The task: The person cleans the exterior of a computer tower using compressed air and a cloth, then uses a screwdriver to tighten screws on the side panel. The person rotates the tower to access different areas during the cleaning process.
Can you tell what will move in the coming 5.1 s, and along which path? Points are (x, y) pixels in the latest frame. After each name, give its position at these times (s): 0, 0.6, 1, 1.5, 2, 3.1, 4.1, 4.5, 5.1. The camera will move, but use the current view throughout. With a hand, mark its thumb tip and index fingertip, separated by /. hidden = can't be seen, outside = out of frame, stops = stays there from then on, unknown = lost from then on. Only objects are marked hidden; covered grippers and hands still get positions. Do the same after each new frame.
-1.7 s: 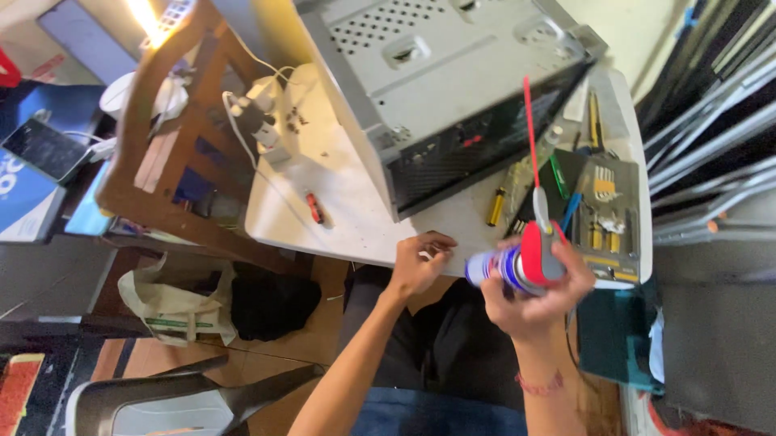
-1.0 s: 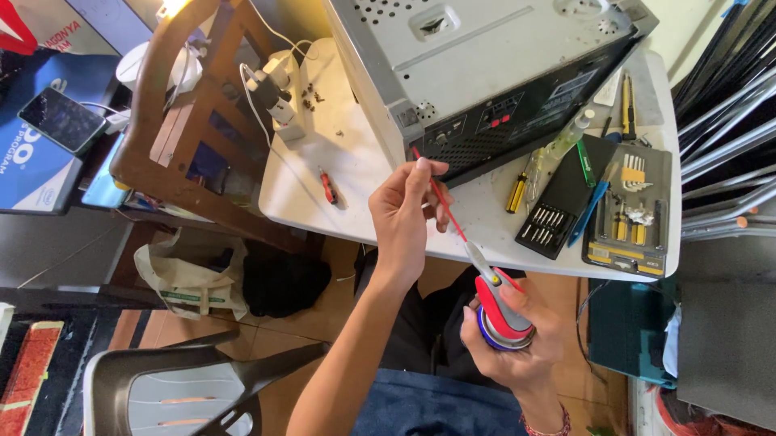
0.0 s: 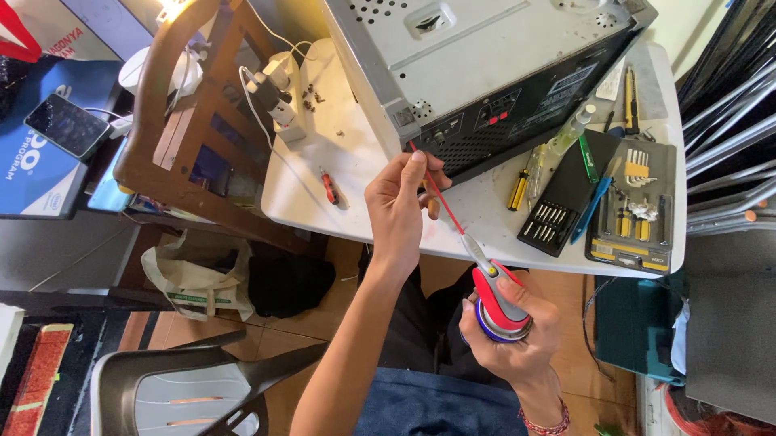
blue spray can with red cap and straw: (501, 310) (501, 308) (501, 308) (503, 309) (514, 305) (512, 301) (509, 296) (511, 296) (519, 302)
left hand: (416, 155)/(439, 169) (415, 153)/(439, 165) (414, 155)/(436, 165) (413, 157)/(438, 167) (479, 190)/(470, 188) (455, 180)/(477, 196) (450, 177)/(469, 193) (451, 178)/(470, 192) (490, 215)/(476, 189)
right hand: (467, 304)/(509, 282) (468, 301)/(510, 283) (467, 302)/(509, 281) (466, 305)/(519, 286) (474, 292)/(543, 280) (474, 289)/(516, 253) (472, 280)/(521, 257) (471, 281)/(538, 278) (476, 296)/(530, 266)

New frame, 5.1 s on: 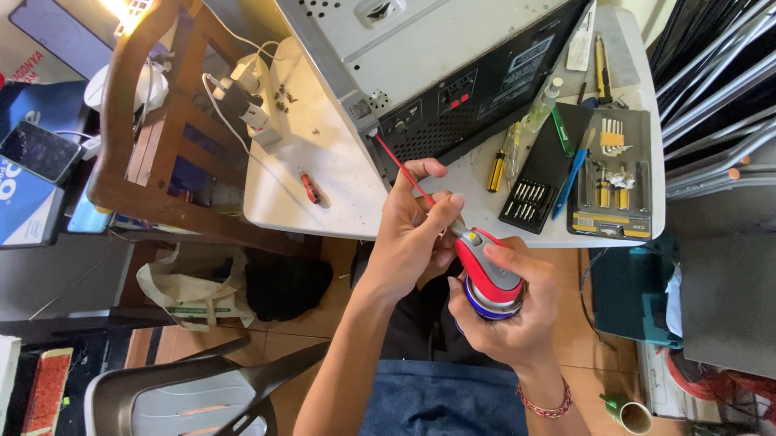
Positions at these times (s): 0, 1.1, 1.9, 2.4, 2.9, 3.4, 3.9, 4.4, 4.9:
blue spray can with red cap and straw: (492, 285) (520, 261) (515, 258) (521, 266) (528, 280) (513, 281) (499, 297) (495, 297) (492, 300)
left hand: (457, 199)/(443, 174) (517, 167)/(511, 150) (510, 161)/(507, 146) (512, 162)/(509, 146) (511, 162)/(510, 143) (514, 173)/(529, 162) (503, 190)/(475, 131) (495, 192)/(473, 133) (489, 194)/(468, 135)
right hand: (451, 283)/(499, 248) (483, 244)/(552, 243) (472, 244)/(539, 238) (480, 254)/(550, 233) (481, 267)/(545, 225) (470, 267)/(532, 235) (454, 288)/(516, 265) (451, 287)/(504, 267) (448, 290)/(499, 268)

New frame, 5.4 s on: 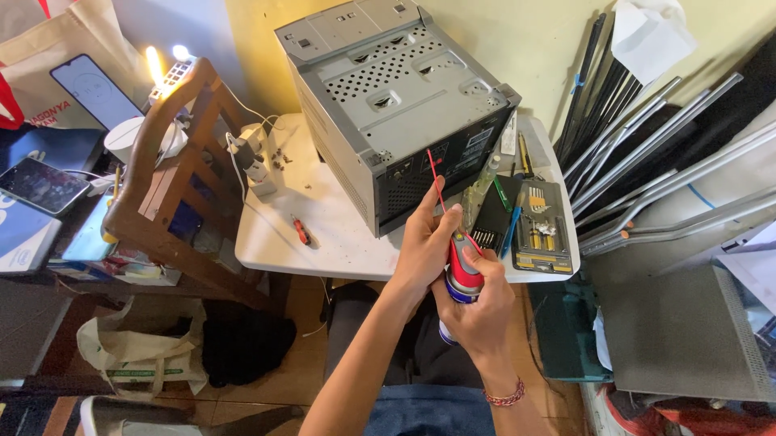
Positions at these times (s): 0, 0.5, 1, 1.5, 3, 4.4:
blue spray can with red cap and straw: (463, 281) (465, 281) (476, 279) (496, 262) (509, 220) (517, 208)
left hand: (457, 208)/(440, 178) (456, 210)/(440, 180) (470, 210)/(454, 182) (494, 196)/(479, 167) (516, 159)/(507, 133) (520, 149)/(506, 129)
right hand: (433, 275)/(470, 251) (434, 274)/(473, 251) (445, 271)/(489, 250) (467, 251)/(513, 233) (482, 206)/(526, 190) (492, 194)/(533, 180)

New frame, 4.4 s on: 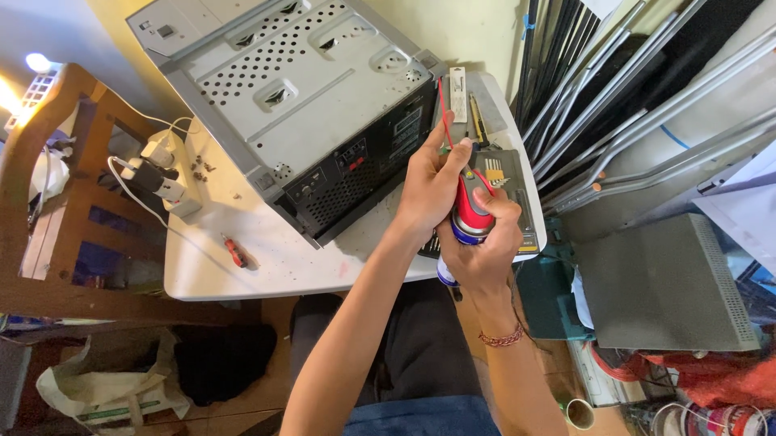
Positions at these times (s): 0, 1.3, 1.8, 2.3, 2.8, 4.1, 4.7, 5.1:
blue spray can with red cap and straw: (470, 223) (471, 252) (461, 251) (456, 242) (456, 243) (431, 290) (416, 297) (417, 296)
left hand: (466, 145)/(449, 115) (473, 179)/(457, 147) (459, 185)/(446, 161) (452, 178)/(442, 160) (453, 181)/(444, 162) (423, 227)/(415, 205) (403, 239)/(392, 217) (403, 238)/(394, 218)
right hand: (436, 211)/(483, 193) (441, 237)/(485, 223) (433, 239)/(472, 222) (431, 231)/(465, 213) (431, 233)/(466, 214) (406, 284)/(438, 265) (388, 292)/(420, 272) (390, 291)/(421, 271)

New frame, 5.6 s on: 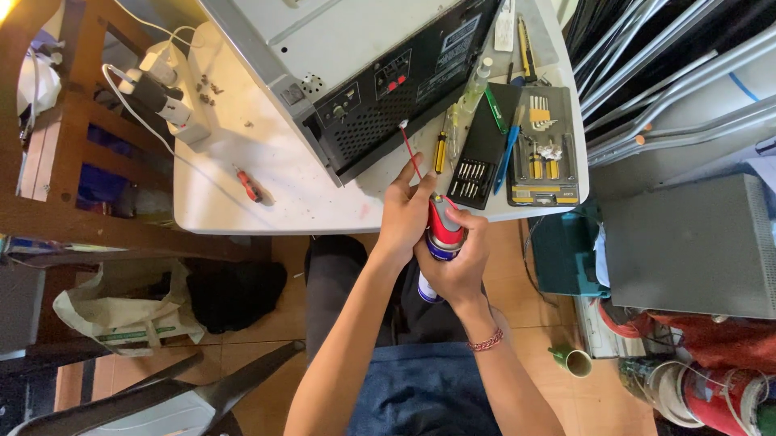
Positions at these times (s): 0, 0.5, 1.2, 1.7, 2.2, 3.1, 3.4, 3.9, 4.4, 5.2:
blue spray can with red cap and straw: (443, 241) (462, 229) (426, 261) (410, 274) (407, 275) (495, 219) (550, 125) outside outside (512, 16)
left hand: (433, 177)/(422, 154) (457, 161)/(448, 137) (405, 197)/(390, 167) (380, 212)/(362, 181) (378, 213)/(359, 182) (419, 190)/(416, 170) (410, 195)/(411, 180) (409, 205)/(412, 187) (405, 210)/(411, 193) (407, 203)/(413, 189)
right hand: (417, 234)/(456, 213) (436, 220)/(477, 200) (396, 260)/(437, 234) (377, 278)/(412, 248) (375, 278)/(410, 250) (483, 222)/(524, 192) (536, 119)/(596, 95) outside outside (522, 103)/(546, 74)

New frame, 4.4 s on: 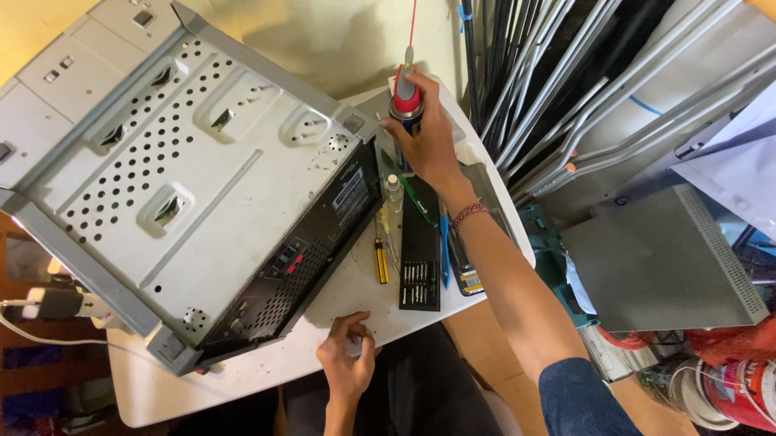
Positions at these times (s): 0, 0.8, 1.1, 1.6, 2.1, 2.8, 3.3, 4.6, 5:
blue spray can with red cap and straw: (406, 111) (404, 137) stops
small crumpled white cloth wad: (479, 223) (479, 223) (479, 223) (470, 218) (336, 257) (199, 324) (208, 325) (271, 314) (272, 315)
left hand: (365, 333)/(365, 314) (363, 327)/(367, 308) (363, 326)/(366, 307) (332, 340)/(335, 319) (165, 329)/(156, 306) (153, 325)/(157, 303) (159, 337)/(158, 306) (176, 335)/(177, 303) (176, 336)/(178, 306)
right hand: (382, 122)/(410, 77) (442, 203)/(452, 178) (467, 211)/(472, 195) (470, 222)/(469, 212) (338, 274)/(337, 256) (195, 336)/(196, 332) (218, 339)/(201, 340) (280, 323)/(274, 319) (282, 323)/(275, 321)

